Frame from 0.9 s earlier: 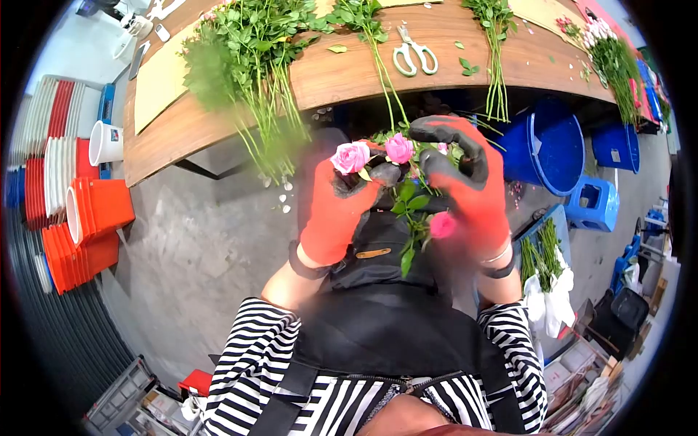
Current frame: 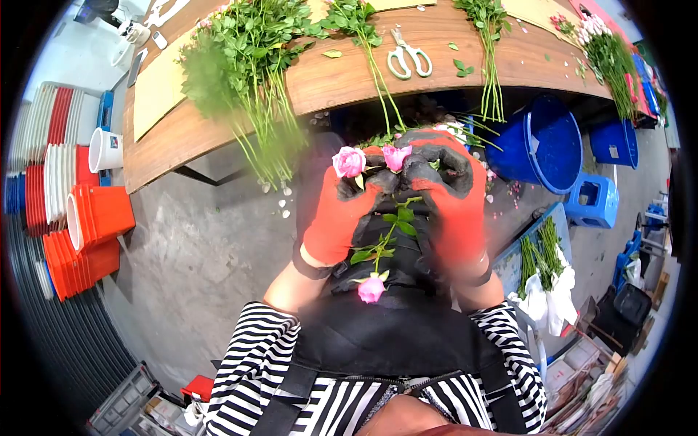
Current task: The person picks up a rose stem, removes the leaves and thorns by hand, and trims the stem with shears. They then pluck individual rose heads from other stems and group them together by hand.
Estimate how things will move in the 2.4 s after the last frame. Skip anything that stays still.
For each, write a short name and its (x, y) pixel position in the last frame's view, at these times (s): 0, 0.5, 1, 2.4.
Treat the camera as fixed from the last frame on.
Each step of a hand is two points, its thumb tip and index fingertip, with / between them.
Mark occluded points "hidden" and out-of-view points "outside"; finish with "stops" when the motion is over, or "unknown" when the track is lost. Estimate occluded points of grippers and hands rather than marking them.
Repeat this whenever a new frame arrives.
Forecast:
left hand: (378, 183)/(381, 151) (379, 177)/(367, 147) (383, 188)/(378, 157) (381, 180)/(377, 154)
right hand: (411, 181)/(409, 148) (411, 167)/(428, 131) (403, 177)/(413, 147) (414, 171)/(420, 128)

